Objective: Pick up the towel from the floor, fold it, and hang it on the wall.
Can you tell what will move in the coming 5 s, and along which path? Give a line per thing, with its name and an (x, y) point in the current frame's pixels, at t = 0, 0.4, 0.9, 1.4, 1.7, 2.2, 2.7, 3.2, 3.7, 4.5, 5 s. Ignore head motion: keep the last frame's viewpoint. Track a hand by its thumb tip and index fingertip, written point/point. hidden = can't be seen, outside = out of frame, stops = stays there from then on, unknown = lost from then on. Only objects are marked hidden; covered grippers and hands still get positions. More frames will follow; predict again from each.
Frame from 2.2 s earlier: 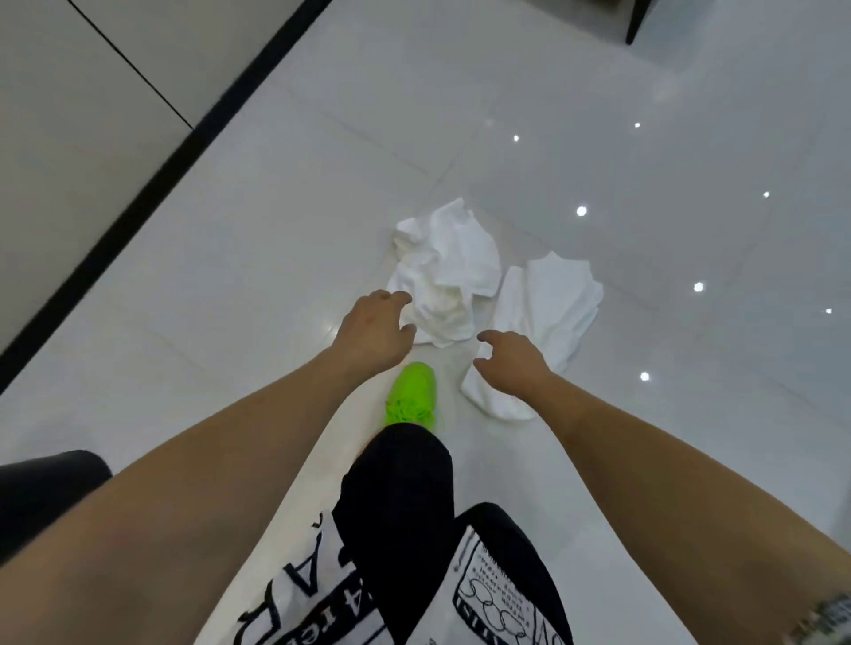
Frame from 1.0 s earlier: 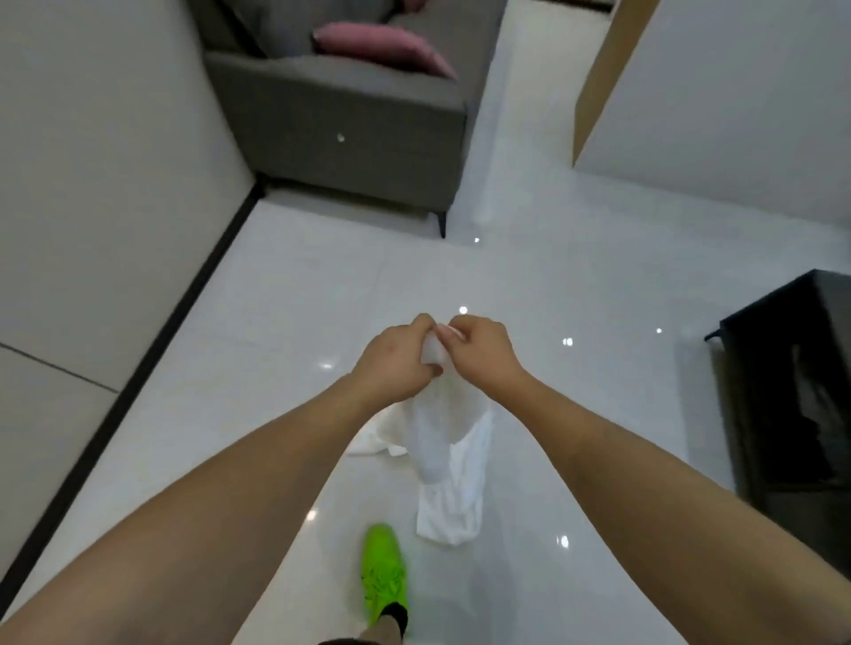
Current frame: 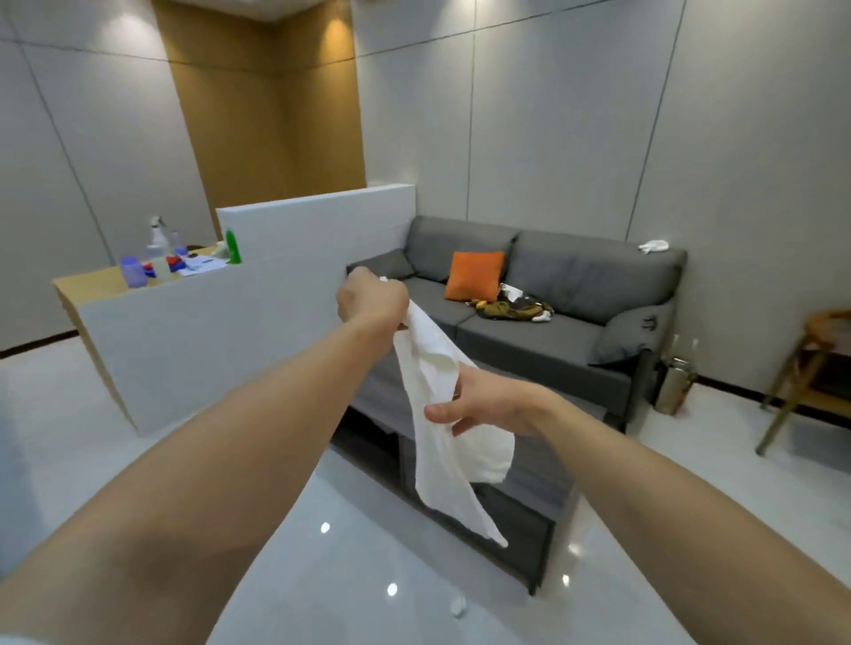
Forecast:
white towel: (447, 428) (483, 399) (553, 361) (682, 340) (848, 339) (805, 297) (714, 251) (646, 238) (597, 268) (474, 258) (488, 264)
left hand: (386, 286)/(383, 285) (524, 273)/(498, 272) (561, 301)/(566, 299) (692, 254)/(705, 261) outside (817, 263)/(811, 266) (718, 207)/(712, 219) (643, 194)/(636, 200) (558, 201)/(556, 207) (426, 196)/(422, 203) (460, 246)/(459, 250)
right hand: (415, 413)/(418, 371) (516, 305)/(522, 330) (559, 283)/(575, 310) (753, 325)/(758, 332) (845, 283)/outside (827, 258)/(823, 260) (713, 204)/(719, 209) (632, 197)/(639, 209) (598, 235)/(597, 236) (473, 196)/(472, 201) (502, 242)/(497, 243)

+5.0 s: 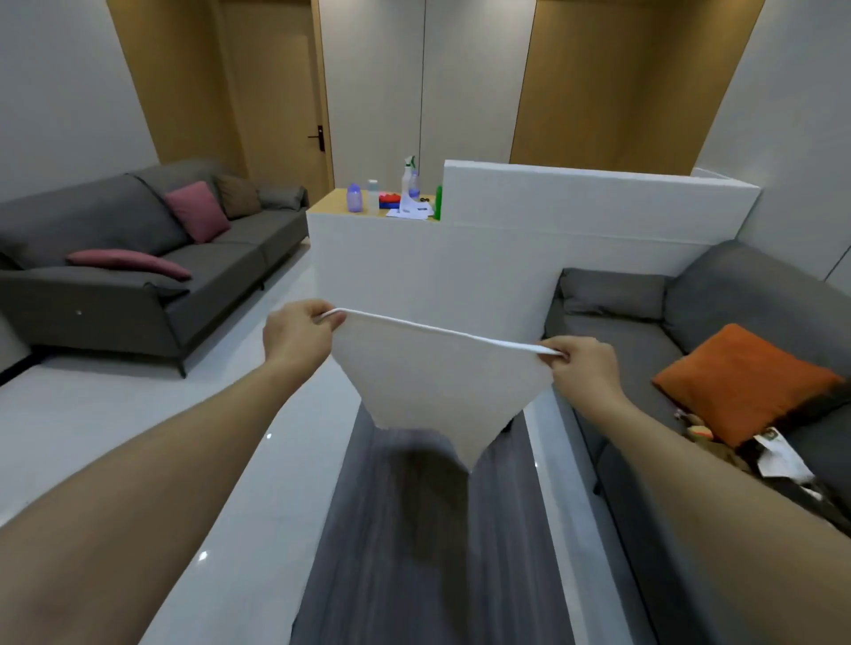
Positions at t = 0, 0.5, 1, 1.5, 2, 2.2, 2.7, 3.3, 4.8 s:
white towel: (441, 379) outside outside (422, 631) outside outside (422, 578) (465, 581) (448, 466)
left hand: (338, 312)/(341, 318) outside outside (361, 538)/(356, 549) (375, 555)/(376, 538) (376, 558)/(374, 555) (370, 506)/(367, 501) (366, 494)/(374, 495) (357, 399)/(365, 405)
right hand: (548, 354)/(536, 350) outside outside (497, 571)/(495, 580) (464, 573)/(459, 554) (458, 581)/(454, 573) (474, 542)/(469, 529) (593, 552)/(550, 531) (535, 413)/(533, 412)

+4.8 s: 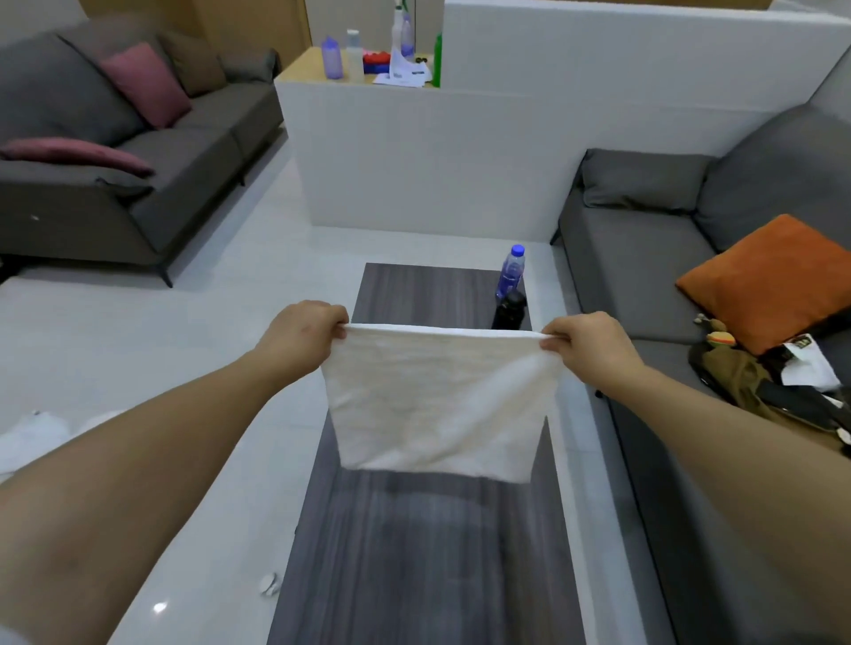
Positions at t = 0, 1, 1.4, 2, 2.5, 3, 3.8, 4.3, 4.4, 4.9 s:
white towel: (439, 402) (450, 629) (445, 618) (430, 595) (429, 602) (412, 600) hidden hidden hidden hidden
left hand: (325, 325)/(336, 331) outside (412, 567)/(406, 546) (400, 521)/(385, 490) (403, 513)/(398, 509) (378, 528)/(367, 527) unknown
right hand: (548, 338)/(546, 336) outside (447, 568)/(447, 552) (456, 525)/(469, 501) (427, 515)/(428, 510) (410, 519)/(421, 520) unknown

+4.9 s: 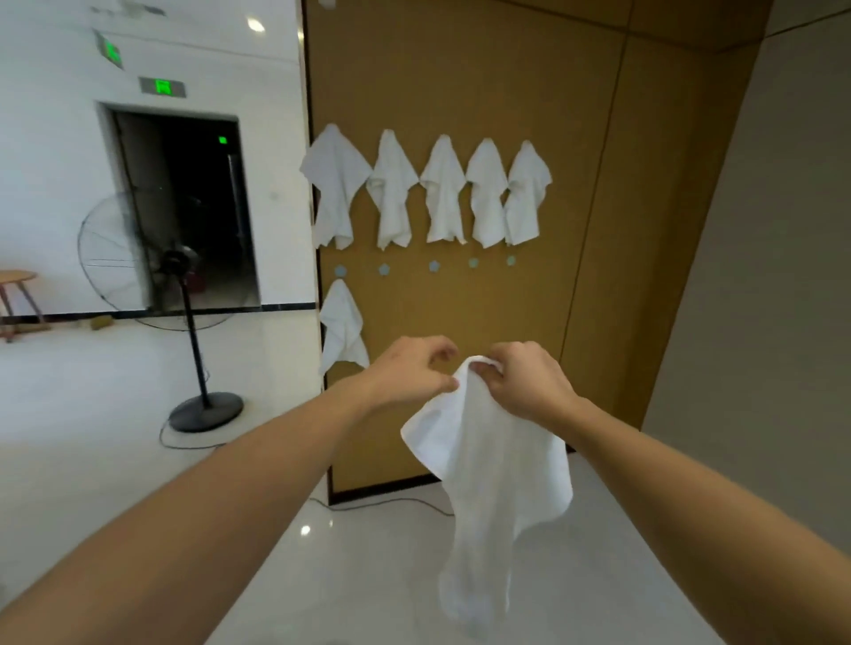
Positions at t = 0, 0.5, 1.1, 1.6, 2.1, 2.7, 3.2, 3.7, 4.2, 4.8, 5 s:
white towel: (488, 476) (412, 370) (388, 316) (399, 304) (386, 296) (390, 304) (384, 313) (383, 305) (375, 304) hidden hidden
left hand: (456, 382)/(456, 353) (401, 318)/(397, 324) (370, 275)/(372, 279) (374, 273)/(375, 276) (371, 278)/(376, 279) (384, 295)/(380, 286) (376, 308)/(380, 306) (374, 295)/(376, 290) (430, 339)/(436, 340) (615, 623)/(653, 621) outside
right hand: (474, 358)/(487, 374) (396, 315)/(400, 324) (394, 279)/(403, 285) (393, 277)/(400, 283) (389, 275)/(388, 275) (389, 287)/(387, 286) (389, 313)/(387, 317) (399, 312)/(406, 312) (442, 351)/(456, 346) outside outside

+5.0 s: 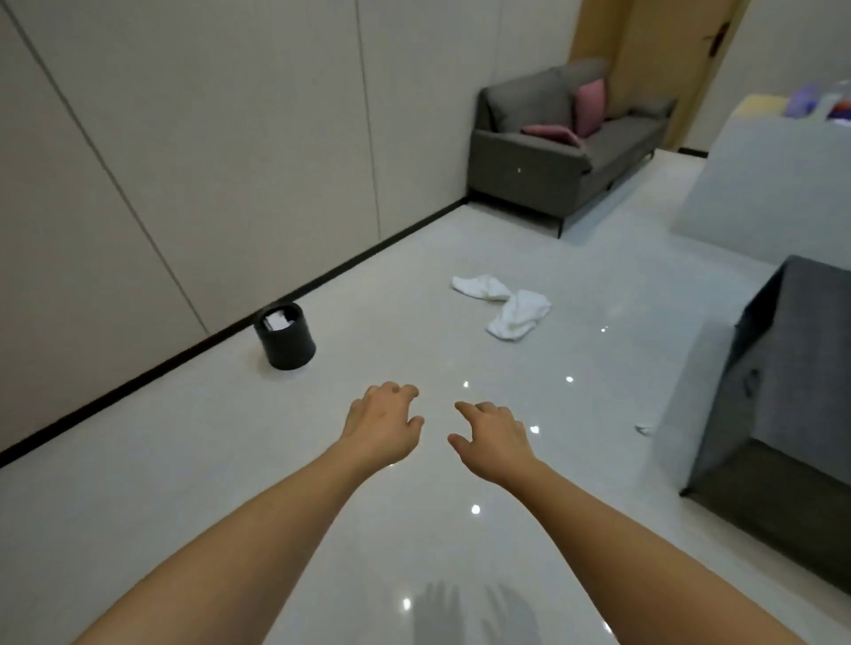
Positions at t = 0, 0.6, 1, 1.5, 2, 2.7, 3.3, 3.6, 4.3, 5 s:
white towel: (524, 313) (524, 313) (524, 313) (524, 313) (524, 313) (530, 274) (591, 161) (624, 129) (681, 179) (825, 324)
left hand: (422, 410)/(415, 383) (528, 285)/(526, 277) (519, 250)/(517, 246) (517, 242)/(512, 242) (512, 281)/(509, 281) (520, 263)/(519, 264) (619, 111)/(611, 115) (663, 69)/(657, 76) (760, 103)/(757, 104) outside
right hand: (451, 431)/(460, 400) (548, 304)/(557, 299) (540, 268)/(547, 270) (539, 257)/(543, 262) (525, 293)/(530, 296) (539, 274)/(536, 274) (633, 102)/(632, 107) (666, 86)/(665, 91) (752, 93)/(748, 115) outside

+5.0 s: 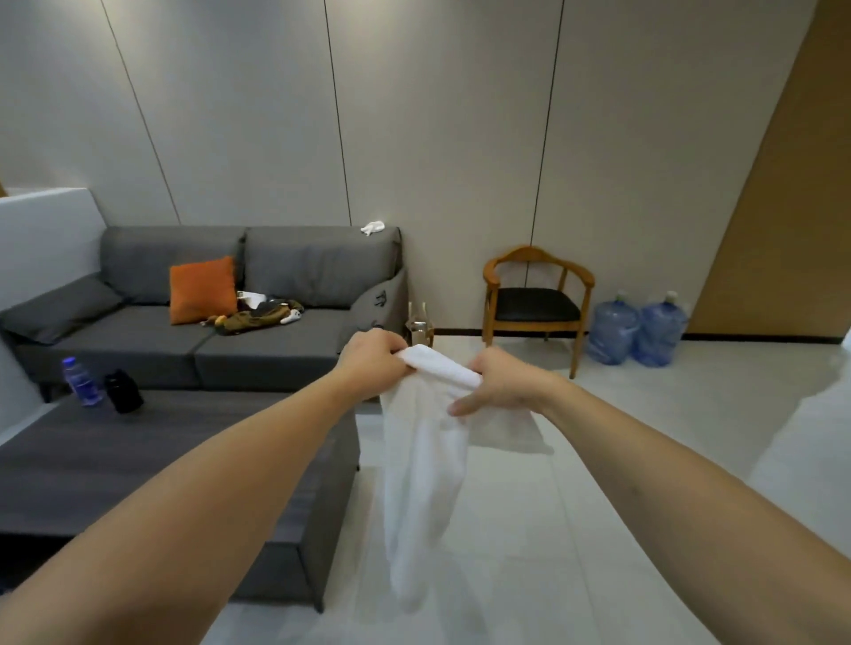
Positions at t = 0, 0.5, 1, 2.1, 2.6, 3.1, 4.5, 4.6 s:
white towel: (428, 455) (468, 365) (413, 301) (227, 290) (82, 290) (85, 297) (239, 424) (228, 429)
left hand: (409, 361)/(410, 370) (468, 275)/(471, 281) (419, 236)/(420, 245) (143, 215)/(148, 222) outside (18, 278)/(23, 278) (176, 446)/(183, 450) (157, 454)/(159, 461)
right hand: (443, 407)/(461, 398) (466, 279)/(475, 285) (413, 242)/(414, 243) (231, 229)/(236, 235) (98, 214)/(99, 221) (142, 259)/(145, 263) (230, 374)/(236, 374) (209, 376)/(214, 378)

